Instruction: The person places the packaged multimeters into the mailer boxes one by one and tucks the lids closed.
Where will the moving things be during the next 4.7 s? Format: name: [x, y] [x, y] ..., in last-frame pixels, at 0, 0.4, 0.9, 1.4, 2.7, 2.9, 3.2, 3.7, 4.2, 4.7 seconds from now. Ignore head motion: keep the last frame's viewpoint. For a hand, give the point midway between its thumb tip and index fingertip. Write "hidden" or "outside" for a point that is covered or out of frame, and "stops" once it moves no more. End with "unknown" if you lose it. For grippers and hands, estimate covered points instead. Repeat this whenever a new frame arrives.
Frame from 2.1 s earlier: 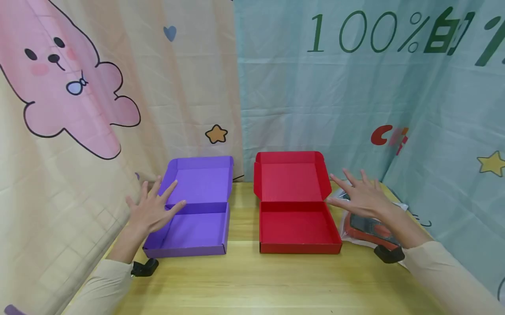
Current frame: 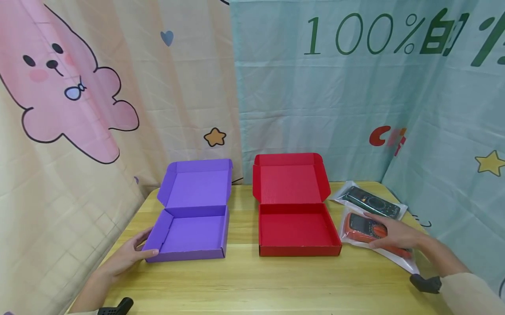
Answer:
orange multimeter in plastic bag: [374, 233] [374, 233] [374, 231] [375, 224] [350, 201] [339, 198] [327, 196] [315, 196] [300, 195] [286, 198]
right hand: [368, 230] [370, 234] [371, 233] [369, 226] [340, 202] [332, 200] [322, 198] [308, 198] [293, 197] [279, 199]

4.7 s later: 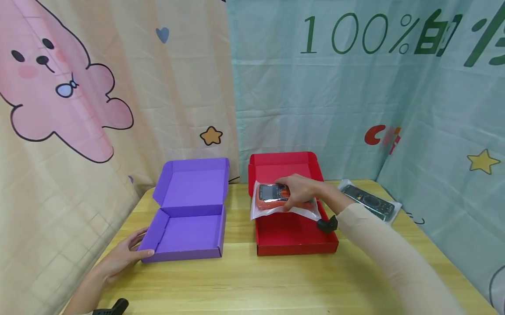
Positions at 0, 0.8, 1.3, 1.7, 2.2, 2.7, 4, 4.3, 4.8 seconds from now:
orange multimeter in plastic bag: [283, 197] [253, 199] [235, 203] [222, 207] [205, 213] [190, 216] [189, 229] stops
right hand: [276, 198] [245, 203] [227, 205] [216, 211] [199, 217] [184, 220] [183, 228] [188, 226] [196, 216]

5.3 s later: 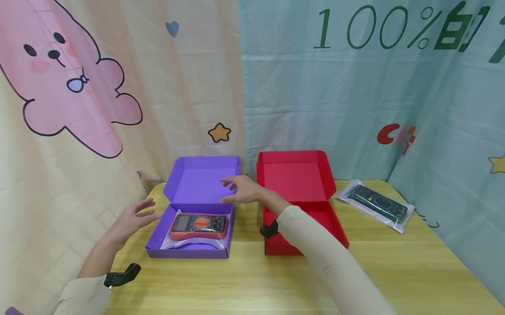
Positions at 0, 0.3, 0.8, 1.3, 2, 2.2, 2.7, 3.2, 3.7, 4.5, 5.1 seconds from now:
purple mailer box: [198, 212] [198, 212] [198, 212] [199, 210] [199, 209] [199, 209] [199, 208] [197, 208] [196, 209] [191, 215] [190, 219]
left hand: [153, 208] [156, 193] [160, 187] [167, 188] [166, 191] [166, 191] [166, 193] [164, 196] [162, 201] [161, 213] [144, 202]
right hand: [217, 191] [228, 179] [234, 178] [229, 180] [227, 183] [226, 184] [226, 186] [224, 189] [222, 195] [222, 207] [219, 205]

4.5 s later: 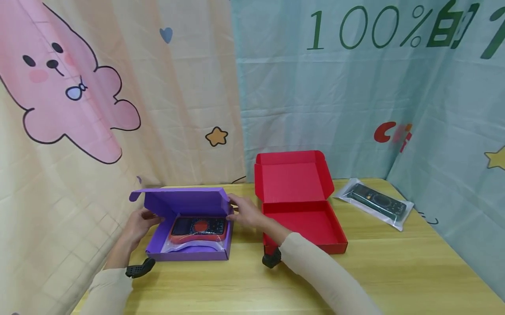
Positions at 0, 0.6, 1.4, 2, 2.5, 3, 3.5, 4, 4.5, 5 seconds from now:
purple mailer box: [189, 217] [189, 222] [187, 225] [187, 229] [189, 232] [188, 235] stops
left hand: [161, 216] [143, 205] [131, 208] [132, 228] [135, 241] [138, 246] [143, 247] [146, 250] [142, 254] [141, 258]
right hand: [221, 209] [217, 207] [217, 211] [218, 229] [219, 242] [221, 250] [204, 249] [206, 253] stops

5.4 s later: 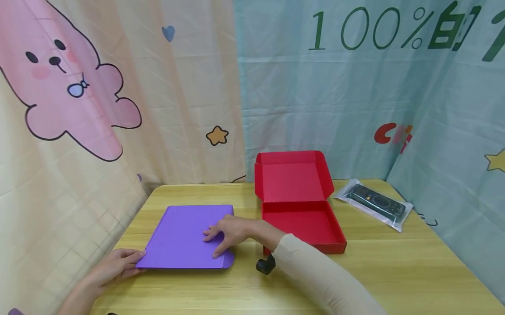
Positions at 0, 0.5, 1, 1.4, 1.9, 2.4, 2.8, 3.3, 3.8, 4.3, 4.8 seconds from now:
left hand: [141, 259] [142, 256] [142, 254] [144, 246] [162, 243] [163, 247] [164, 246] [164, 245] [163, 246] [159, 250] [159, 250]
right hand: [205, 251] [205, 251] [206, 251] [208, 246] [223, 247] [225, 263] [219, 267] [221, 259] [221, 254] [210, 251] [210, 252]

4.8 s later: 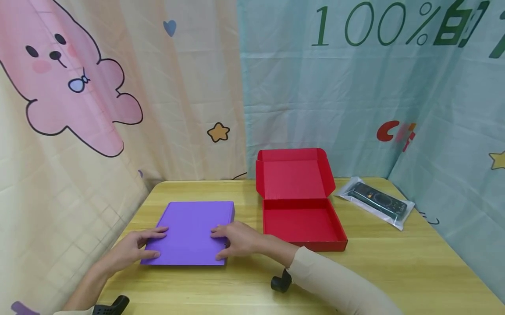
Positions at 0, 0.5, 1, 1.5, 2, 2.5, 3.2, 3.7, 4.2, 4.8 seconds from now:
purple mailer box: [193, 232] [193, 232] [193, 231] [193, 229] [194, 227] [195, 218] [192, 207] stops
left hand: [160, 247] [160, 248] [160, 248] [162, 246] [162, 245] [165, 234] [164, 221] [163, 215] [168, 203] [169, 194]
right hand: [210, 249] [211, 250] [212, 248] [212, 246] [212, 245] [214, 232] [208, 219] [207, 216] [209, 207] [219, 198]

